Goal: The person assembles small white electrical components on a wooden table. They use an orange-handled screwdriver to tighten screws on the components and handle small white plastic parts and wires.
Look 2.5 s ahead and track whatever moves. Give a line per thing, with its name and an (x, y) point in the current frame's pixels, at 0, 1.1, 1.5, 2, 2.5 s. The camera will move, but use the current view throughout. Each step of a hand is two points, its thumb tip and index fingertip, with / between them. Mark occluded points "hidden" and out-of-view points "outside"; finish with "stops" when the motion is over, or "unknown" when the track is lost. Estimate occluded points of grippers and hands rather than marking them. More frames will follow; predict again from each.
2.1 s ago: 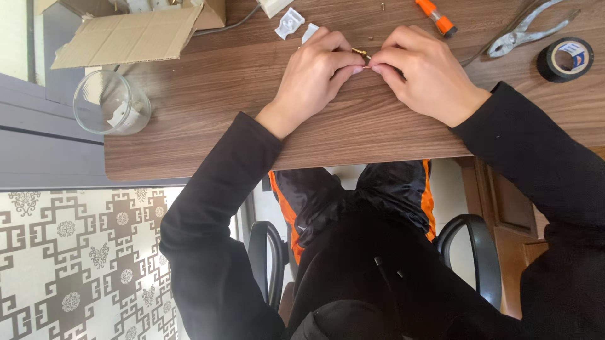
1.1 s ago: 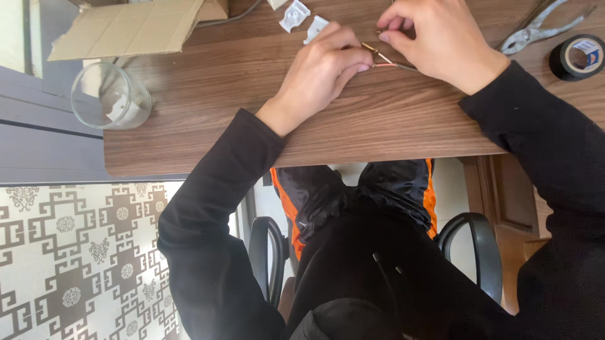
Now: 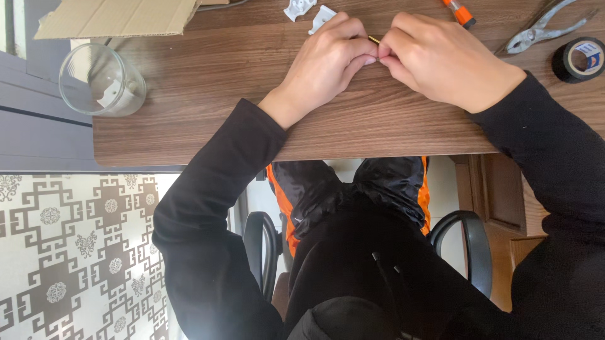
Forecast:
right hand: (386, 60)/(394, 55) (382, 57)/(393, 56) (388, 48)/(392, 56) (380, 49)/(387, 50) (381, 48)/(384, 51)

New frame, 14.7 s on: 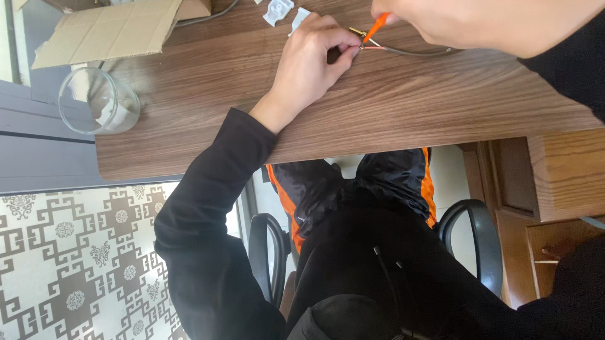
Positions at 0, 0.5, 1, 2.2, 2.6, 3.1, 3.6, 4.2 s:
two-wire cord with brass plug pins: (378, 46) (376, 46) (374, 43) outside outside outside (352, 7) (351, 7)
left hand: (353, 48)/(358, 50) (351, 46)/(355, 50) (361, 44)/(359, 42) outside (347, 7)/outside (352, 9)/outside (346, 9)/(349, 0) (351, 17)/(351, 9)

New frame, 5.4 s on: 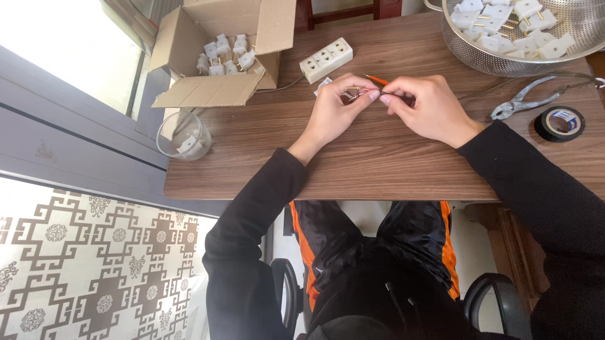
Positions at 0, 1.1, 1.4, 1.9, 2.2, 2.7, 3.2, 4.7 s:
left hand: (379, 93)/(380, 87) (378, 99)/(378, 87) (375, 95)/(376, 85) (378, 99)/(378, 91) (377, 96)/(377, 93) (378, 100)/(378, 96) (377, 99)/(376, 91) (302, 57)/(305, 62)
right hand: (388, 98)/(381, 98) (388, 99)/(383, 98) (390, 97)/(386, 98) (390, 97)/(388, 97) (386, 94)/(386, 96) (384, 97)/(385, 99) (385, 95)/(387, 92) (389, 92)/(393, 87)

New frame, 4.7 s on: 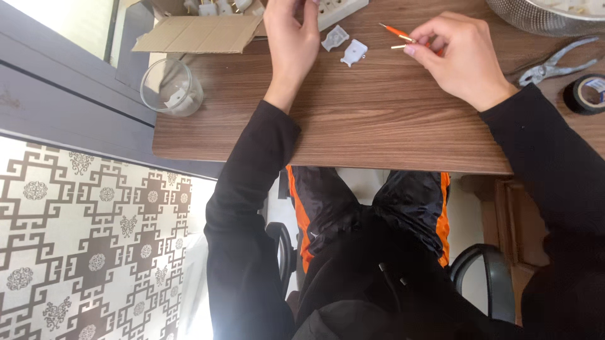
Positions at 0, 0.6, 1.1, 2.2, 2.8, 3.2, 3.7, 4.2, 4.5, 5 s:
two-wire cord with brass plug pins: (408, 45) (409, 50) (422, 29) (406, 67) (407, 68) (398, 74) (395, 75) (403, 76) (404, 75) (405, 70)
white plastic plug casing half: (335, 38) (337, 34) (342, 13) (393, 81) (407, 81) (401, 81) stops
left hand: outside/(314, 2) (340, 36)/(328, 36) (343, 11)/(343, 7) (401, 71)/(390, 70) (395, 89)/(392, 79) (391, 83)/(390, 83) (389, 66)/(388, 60) (386, 72)/(391, 71) (386, 71)/(390, 71) (386, 61)/(391, 60)
right hand: (408, 46)/(413, 41) (407, 53)/(412, 48) (423, 30)/(426, 32) (408, 61)/(409, 62) (407, 65)/(407, 65) (403, 73)/(401, 75) (399, 71)/(397, 72) (411, 84)/(410, 75) (413, 81)/(412, 76) (424, 80)/(421, 74)

